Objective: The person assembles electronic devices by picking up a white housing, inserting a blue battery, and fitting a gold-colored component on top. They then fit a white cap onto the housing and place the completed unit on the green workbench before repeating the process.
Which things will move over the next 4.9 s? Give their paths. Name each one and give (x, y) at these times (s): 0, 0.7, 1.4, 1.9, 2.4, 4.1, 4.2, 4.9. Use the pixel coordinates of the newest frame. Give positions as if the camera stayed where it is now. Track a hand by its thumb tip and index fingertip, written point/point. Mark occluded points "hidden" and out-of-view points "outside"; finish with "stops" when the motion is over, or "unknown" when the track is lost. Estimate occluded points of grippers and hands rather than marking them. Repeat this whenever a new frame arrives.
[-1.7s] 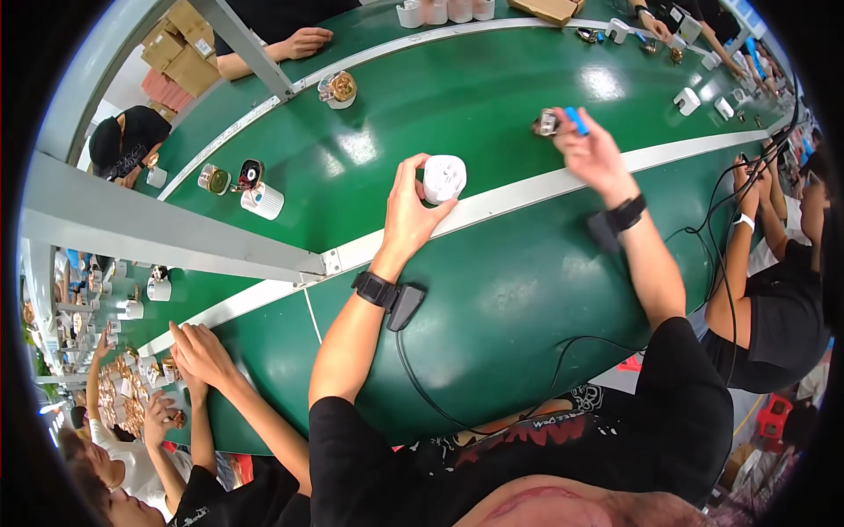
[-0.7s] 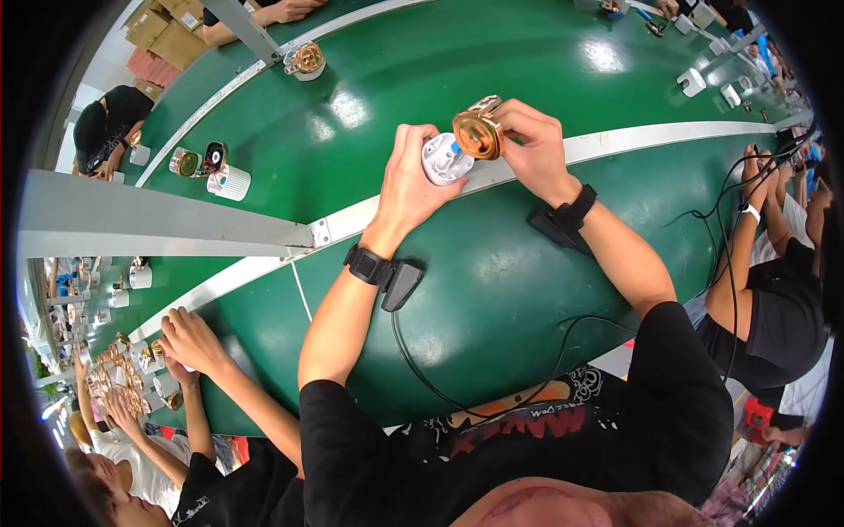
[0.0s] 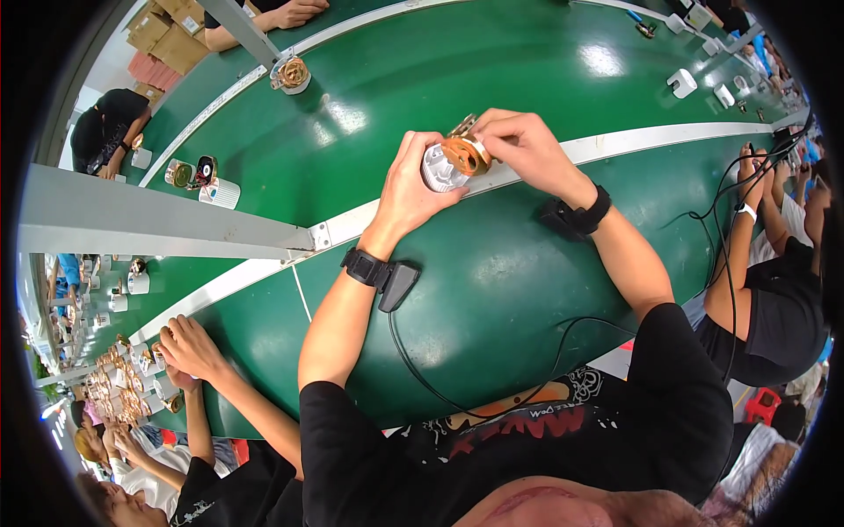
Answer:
white plastic housing: (440, 163) (435, 165) (423, 168) (408, 172) (340, 154) (285, 153) stops
gold cap with wired blue battery: (466, 152) (454, 165) (436, 170) (417, 166) (325, 144) (279, 137) stops
white plastic housing: (682, 83) (682, 83) (682, 83) (682, 83) (682, 83) (646, 83) (647, 83) (512, 126)
right hand: (481, 141)/(477, 148) (474, 154)/(474, 152) (471, 163)/(464, 162) (516, 128)/(512, 130) (516, 130)/(512, 131) (637, 87)/(658, 76) (635, 89)/(654, 78) (502, 142)/(490, 138)

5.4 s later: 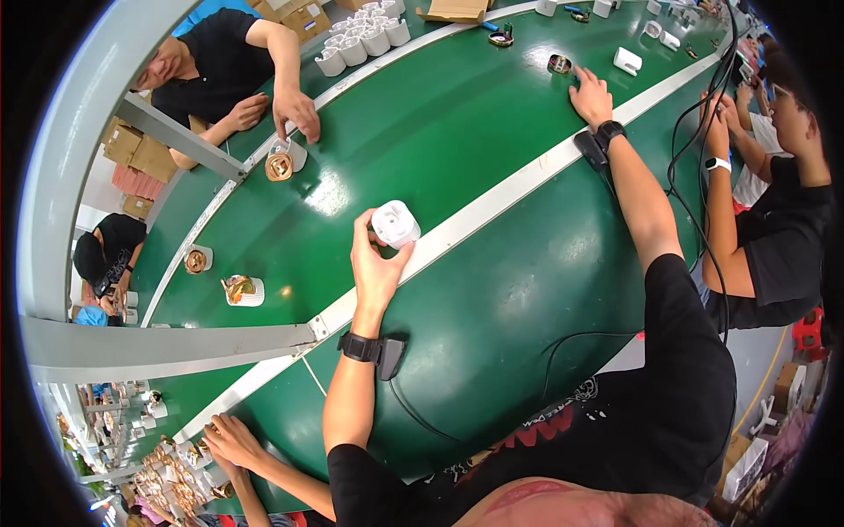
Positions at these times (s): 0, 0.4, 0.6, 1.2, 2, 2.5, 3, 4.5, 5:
white plastic housing: (394, 225) (381, 234) (373, 242) (387, 263) (398, 271) (399, 268) (378, 245) (257, 288) (257, 288)
gold cap with wired blue battery: (562, 65) (560, 85) (488, 123) (363, 261) (353, 280) (368, 254) (355, 226) (241, 260) (241, 260)
white plastic housing: (628, 61) (628, 61) (628, 61) (628, 61) (628, 61) (628, 61) (628, 61) (363, 287) (319, 281)
left hand: (409, 243)/(377, 212) (409, 239)/(377, 208) (409, 241)/(378, 210) (425, 252)/(402, 214) (432, 267)/(415, 223) (431, 265)/(414, 228) (404, 250)/(378, 219) (425, 262)/(397, 219) (404, 237)/(362, 220)
right hand: (576, 85)/(579, 69) (562, 95)/(557, 91) (527, 102)/(510, 94) (427, 208)/(417, 197) (439, 226)/(429, 218) (433, 237)/(430, 226) (501, 149)/(481, 130) (438, 257)/(432, 253) (538, 113)/(542, 116)

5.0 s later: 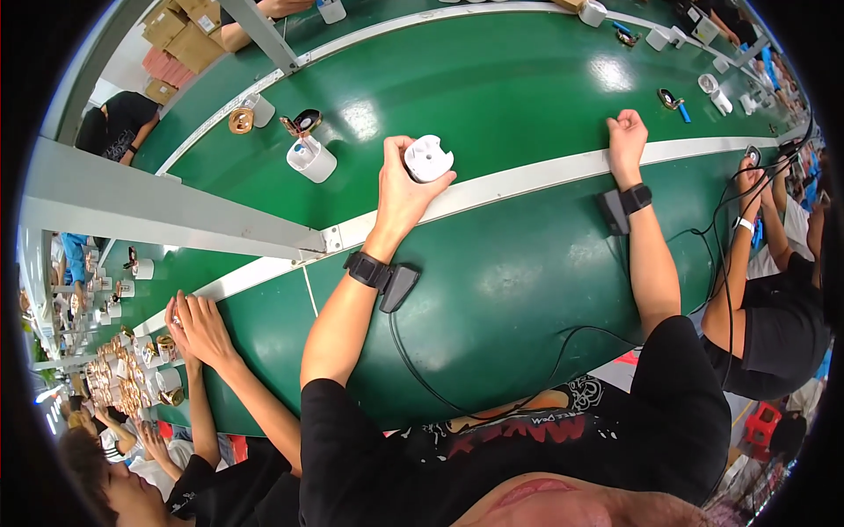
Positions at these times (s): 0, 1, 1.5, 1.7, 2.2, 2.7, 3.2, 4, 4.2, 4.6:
white plastic housing: (427, 158) (442, 146) (453, 147) (449, 152) (465, 154) (460, 157) (458, 170) (464, 185) (456, 181) (449, 172)
gold cap with wired blue battery: (671, 101) (671, 101) (671, 101) (659, 102) (659, 107) (537, 128) (534, 134) (465, 154) (470, 188) (468, 172)
left hand: (452, 177)/(414, 147) (433, 174)/(397, 144) (437, 175)/(405, 142) (431, 175)/(404, 145) (441, 175)/(415, 143) (454, 182)/(434, 142) (462, 194)/(456, 146) (465, 205)/(464, 156) (462, 205)/(461, 155) (450, 189)/(441, 148)
right hand: (607, 114)/(610, 118) (589, 130)/(587, 125) (654, 121)/(662, 115) (646, 118)/(653, 109) (622, 103)/(613, 101) (492, 138)/(478, 126) (484, 153)/(478, 142) (477, 186)/(475, 155) (478, 210)/(469, 167) (481, 210)/(464, 153)

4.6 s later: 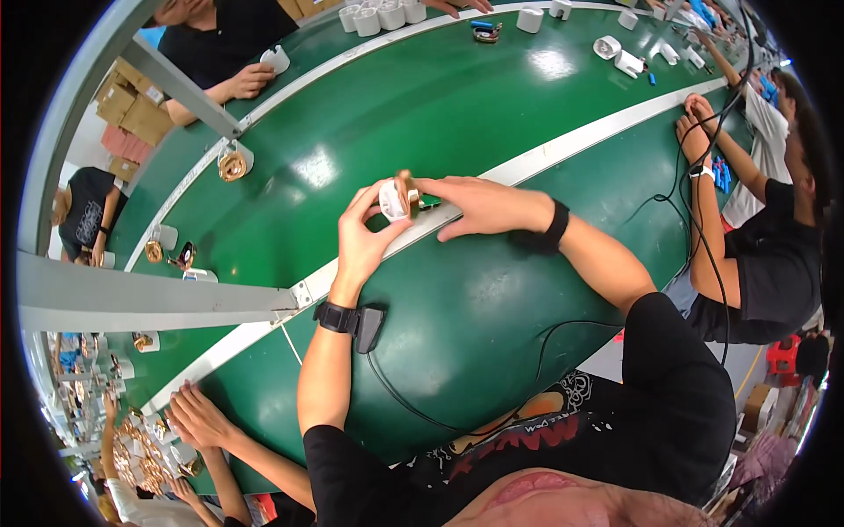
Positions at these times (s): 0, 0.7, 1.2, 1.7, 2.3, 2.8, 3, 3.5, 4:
white plastic housing: (394, 200) (288, 177) (311, 176) (305, 187) (281, 204) stops
gold cap with wired blue battery: (410, 195) (264, 173) (286, 151) (299, 164) (287, 173) stops
white plastic housing: (629, 63) (629, 63) (629, 63) (629, 63) (629, 63) (629, 63) (629, 63) (616, 73) (650, 97)
left hand: (406, 218)/(390, 179) (303, 196)/(271, 193) (316, 195)/(293, 164) (309, 201)/(300, 170) (397, 220)/(387, 200) (398, 217)/(385, 202) (397, 216)/(383, 202) (396, 217)/(383, 205) (390, 218)/(380, 205)
right hand: (441, 231)/(411, 179) (583, 110)/(582, 110) (579, 113)/(578, 112) (579, 114)/(578, 112) (605, 92)/(624, 90) (611, 81)/(612, 78) (611, 80)/(609, 76) (581, 93)/(583, 76) (583, 88)/(577, 93)

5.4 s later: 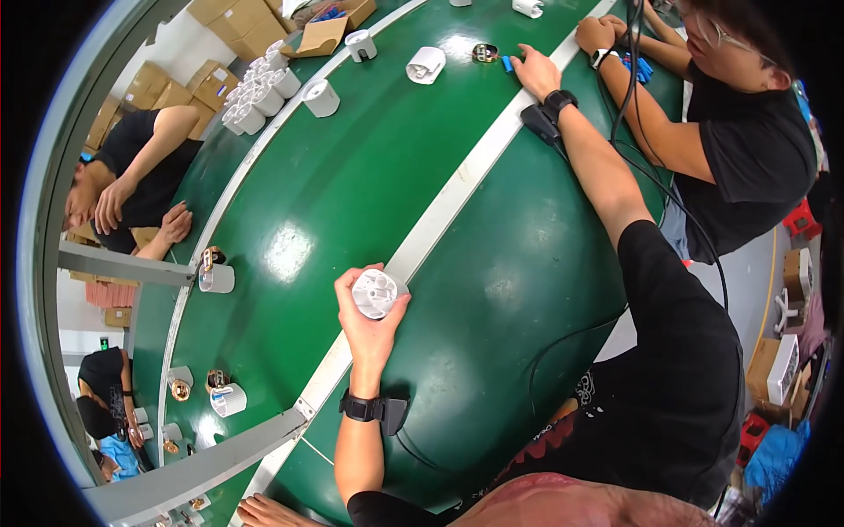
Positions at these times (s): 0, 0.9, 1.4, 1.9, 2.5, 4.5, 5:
white plastic housing: (374, 294) (313, 341) (310, 368) (315, 360) (325, 326) (232, 364) (232, 364)
gold cap with wired blue battery: (489, 54) (354, 229) (367, 252) (351, 285) (347, 294) (240, 350) (240, 350)
white plastic housing: (425, 65) (425, 65) (425, 65) (425, 65) (425, 65) (371, 298) (357, 278)
left hand: (403, 296)/(365, 270) (381, 274)/(337, 256) (394, 277)/(350, 262) (396, 277)/(353, 264) (399, 271)/(350, 261) (407, 291)/(349, 258) (394, 279)/(356, 249)
right hand: (513, 58)/(518, 45) (366, 208)/(345, 210) (377, 251)/(371, 240) (383, 260)/(376, 252) (404, 280)/(368, 257) (386, 252)/(386, 230) (399, 265)/(388, 241)

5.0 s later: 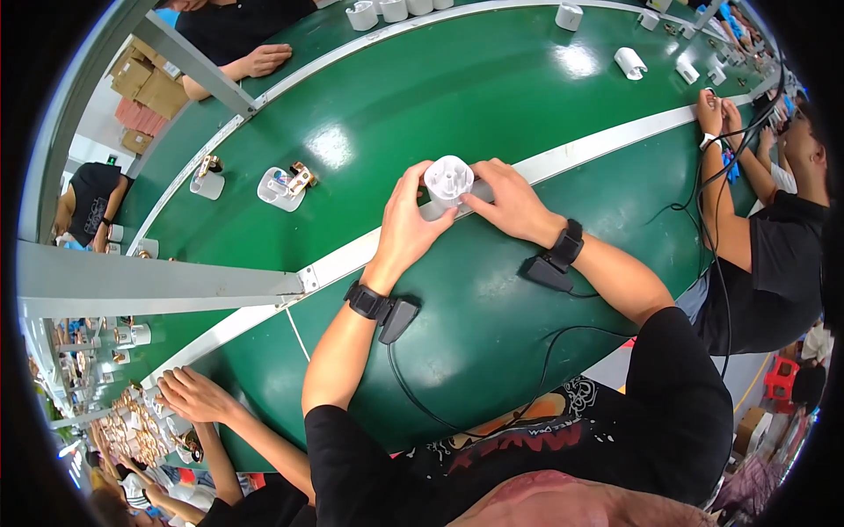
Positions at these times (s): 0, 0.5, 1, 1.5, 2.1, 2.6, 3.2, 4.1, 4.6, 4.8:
white plastic housing: (448, 180) (436, 178) (440, 176) (467, 167) (462, 175) (476, 182) (483, 178) stops
white plastic housing: (630, 63) (630, 63) (630, 63) (630, 63) (616, 73) (578, 141) (536, 204) stops
left hand: (452, 211)/(433, 165) (448, 205)/(429, 157) (446, 205)/(428, 156) (452, 206)/(428, 160) (459, 207)/(431, 163) (464, 214)/(447, 170) (470, 216)/(453, 173) stops
right hand: (464, 201)/(464, 175) (474, 202)/(468, 179) (479, 208)/(470, 187) (597, 113)/(601, 106) (602, 73)/(623, 79) (567, 176)/(574, 146) (622, 184)/(608, 162) (549, 128)/(555, 141) (540, 151)/(543, 149) (533, 160)/(534, 158)

